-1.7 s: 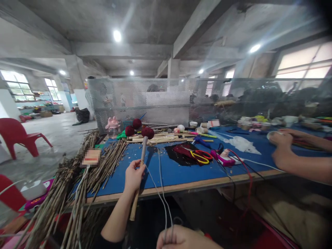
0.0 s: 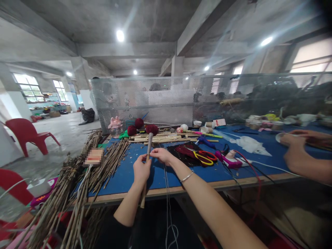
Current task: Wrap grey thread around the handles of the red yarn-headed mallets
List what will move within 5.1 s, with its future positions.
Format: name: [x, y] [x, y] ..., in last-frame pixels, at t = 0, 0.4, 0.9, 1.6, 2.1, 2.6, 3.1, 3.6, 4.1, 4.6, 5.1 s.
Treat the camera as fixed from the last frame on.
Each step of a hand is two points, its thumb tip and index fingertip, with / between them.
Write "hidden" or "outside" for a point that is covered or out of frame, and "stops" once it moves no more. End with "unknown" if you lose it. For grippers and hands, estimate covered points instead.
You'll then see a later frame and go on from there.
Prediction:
red yarn-headed mallet: [147, 162] [148, 161] [152, 161] [153, 163] stops
left hand: [151, 159]/[148, 155] [152, 157]/[149, 157] [154, 159]/[152, 162] [155, 160]/[155, 163] [155, 161]/[155, 164] [156, 162]/[154, 164] [156, 161]/[155, 164] [155, 161]/[156, 165] [155, 162]/[155, 165] [156, 162]/[155, 165] [158, 163]/[155, 163]

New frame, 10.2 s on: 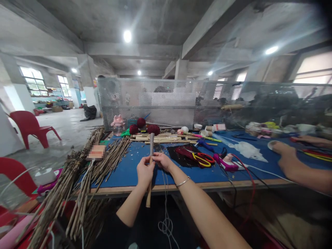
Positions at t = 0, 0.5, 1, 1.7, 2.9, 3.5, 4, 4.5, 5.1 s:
grey thread: [166, 206] [166, 209] [165, 210] [166, 211] [166, 206] [167, 207] [167, 203] [173, 205] [171, 203]

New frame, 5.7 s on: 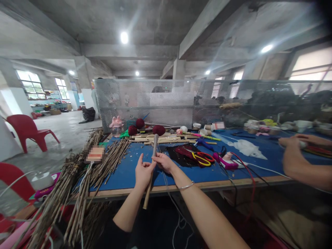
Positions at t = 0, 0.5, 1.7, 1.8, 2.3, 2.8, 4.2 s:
left hand: [156, 162]/[142, 154] [157, 163]/[153, 164] stops

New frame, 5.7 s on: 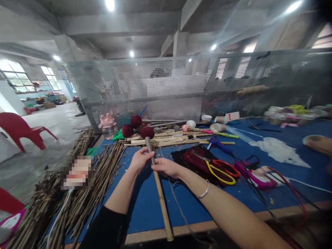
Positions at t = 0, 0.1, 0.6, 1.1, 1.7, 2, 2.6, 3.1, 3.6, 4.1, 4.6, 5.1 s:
red yarn-headed mallet: [155, 170] [156, 171] [158, 170] [157, 173] [156, 175] [156, 178] [157, 178] [155, 179] stops
grey thread: [178, 203] [179, 202] [175, 195] [185, 216] [185, 215] [183, 213] [184, 215] [184, 217] [183, 217] [183, 220] [183, 221] [183, 224]
left hand: [155, 152]/[154, 151] [156, 153]/[154, 151] [158, 153]/[157, 151] [157, 155]/[154, 151] [157, 155]/[155, 154] [156, 157]/[155, 156] [157, 161]/[154, 157] [156, 159]/[153, 159] stops
right hand: [151, 167]/[156, 167] [152, 167]/[157, 168] [155, 170]/[159, 172] [155, 173]/[157, 172] [152, 175]/[157, 173] [153, 178]/[159, 176] [153, 179]/[157, 175] [152, 182]/[155, 178] stops

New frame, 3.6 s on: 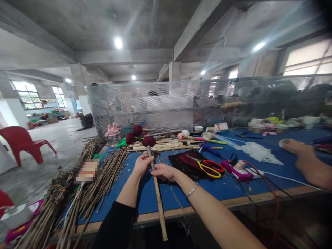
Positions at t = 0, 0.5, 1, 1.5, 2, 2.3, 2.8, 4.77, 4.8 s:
red yarn-headed mallet: [154, 174] [155, 175] [155, 174] [155, 175] [155, 173] [155, 174] [159, 168] [143, 157] [143, 157]
left hand: [154, 157]/[152, 157] [154, 156]/[152, 158] [153, 156]/[151, 157] [154, 157]/[151, 158] [154, 157]/[153, 159] [154, 156]/[152, 159] [153, 155]/[155, 158] [145, 156]/[141, 151] [145, 156]/[141, 152]
right hand: [151, 174]/[154, 173] [151, 173]/[155, 172] [151, 175]/[154, 173] [151, 174]/[154, 172] [151, 172]/[154, 172] [151, 172]/[153, 172] [154, 164]/[155, 167] unknown

